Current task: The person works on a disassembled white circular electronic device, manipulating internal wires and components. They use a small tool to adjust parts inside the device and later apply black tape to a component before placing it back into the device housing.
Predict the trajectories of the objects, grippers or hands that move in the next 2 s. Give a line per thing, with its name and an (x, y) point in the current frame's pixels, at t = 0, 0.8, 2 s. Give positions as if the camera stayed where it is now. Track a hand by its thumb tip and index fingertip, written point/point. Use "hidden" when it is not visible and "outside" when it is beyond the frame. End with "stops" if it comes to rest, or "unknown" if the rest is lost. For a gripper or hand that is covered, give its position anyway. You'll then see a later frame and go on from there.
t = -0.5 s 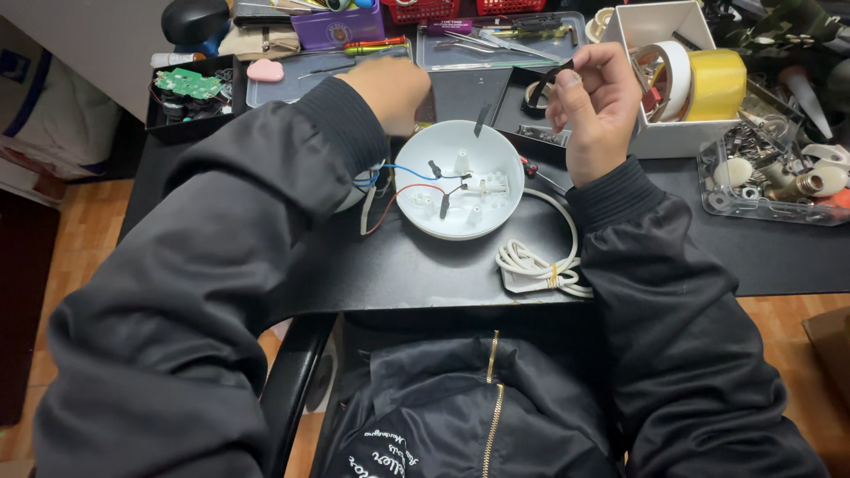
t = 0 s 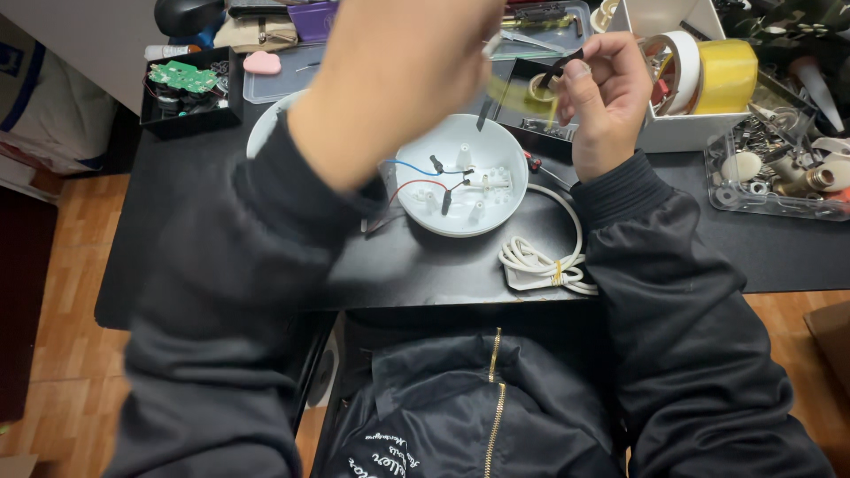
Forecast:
strip of black tape: (559, 65) (552, 63) (525, 26)
yellow wire with small white component: hidden (471, 162) (494, 128)
right hand: (573, 61)/(587, 61) (569, 56)/(582, 55) (505, 117)/(539, 42)

